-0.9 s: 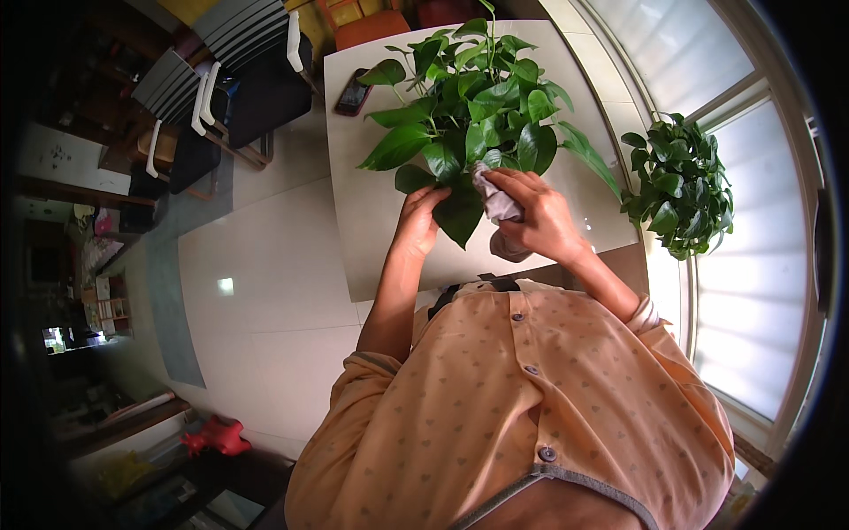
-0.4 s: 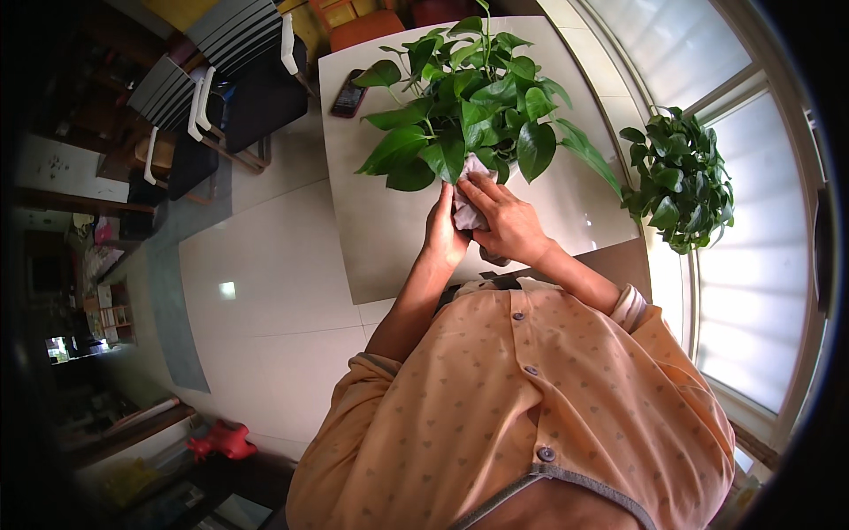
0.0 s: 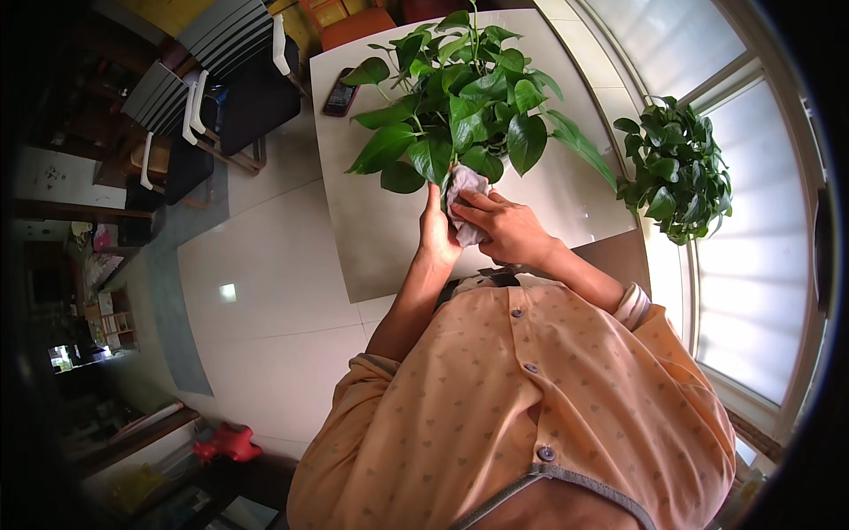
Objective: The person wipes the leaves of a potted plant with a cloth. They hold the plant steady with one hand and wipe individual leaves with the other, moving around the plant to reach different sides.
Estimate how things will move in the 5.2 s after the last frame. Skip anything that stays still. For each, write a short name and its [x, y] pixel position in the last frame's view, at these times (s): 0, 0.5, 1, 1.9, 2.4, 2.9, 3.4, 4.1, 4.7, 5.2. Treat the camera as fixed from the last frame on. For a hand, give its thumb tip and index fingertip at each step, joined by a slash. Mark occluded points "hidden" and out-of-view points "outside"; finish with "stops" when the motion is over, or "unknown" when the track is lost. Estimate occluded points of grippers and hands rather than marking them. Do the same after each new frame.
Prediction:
crumpled pale gray cloth: [466, 205] [462, 192] [473, 203] [541, 218] [467, 184] [484, 197] [528, 198] [462, 201] [483, 222] [486, 215]
right hand: [485, 241]/[456, 207] [473, 229]/[448, 188] [496, 242]/[464, 211] [547, 236]/[517, 200] [484, 207]/[459, 171] [505, 221]/[479, 185] [526, 211]/[513, 162] [471, 237]/[445, 197] [506, 251]/[468, 219] [501, 243]/[469, 206]

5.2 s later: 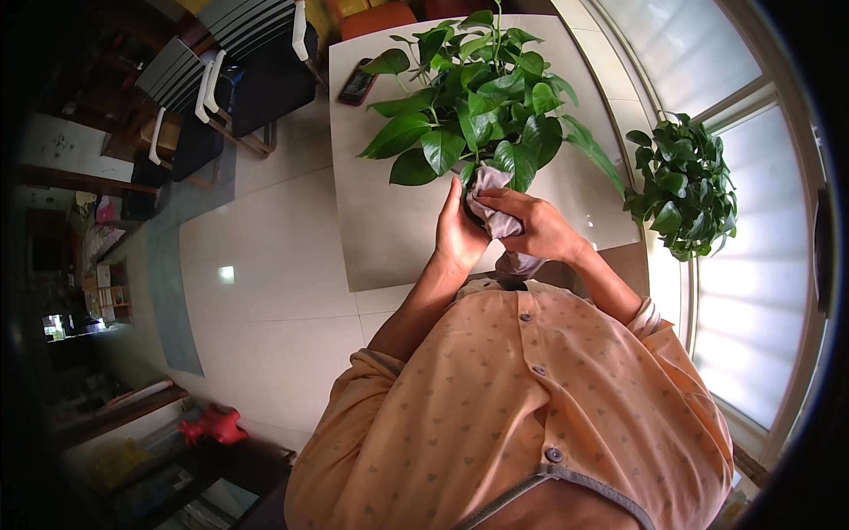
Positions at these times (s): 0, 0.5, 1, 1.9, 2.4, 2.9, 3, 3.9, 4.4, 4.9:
crumpled pale gray cloth: [496, 212] [497, 220] [504, 227] [552, 240] [545, 239] [523, 230] [524, 236] [556, 226] stops
left hand: [450, 178]/[485, 170] [450, 174]/[483, 167] [450, 172]/[481, 163] [438, 186]/[454, 180] [478, 185]/[482, 177] [501, 183]/[513, 181] [501, 183]/[512, 181] [452, 70]/[453, 60] [465, 58]/[460, 57] [482, 82]/[476, 72]
right hand: [509, 241]/[480, 201] [521, 254]/[487, 221] [527, 262]/[495, 229] [560, 254]/[537, 221] [551, 252]/[526, 221] [533, 244]/[512, 209] [534, 249]/[512, 218] [559, 241]/[550, 211] [557, 249]/[557, 218] [556, 244]/[556, 214]

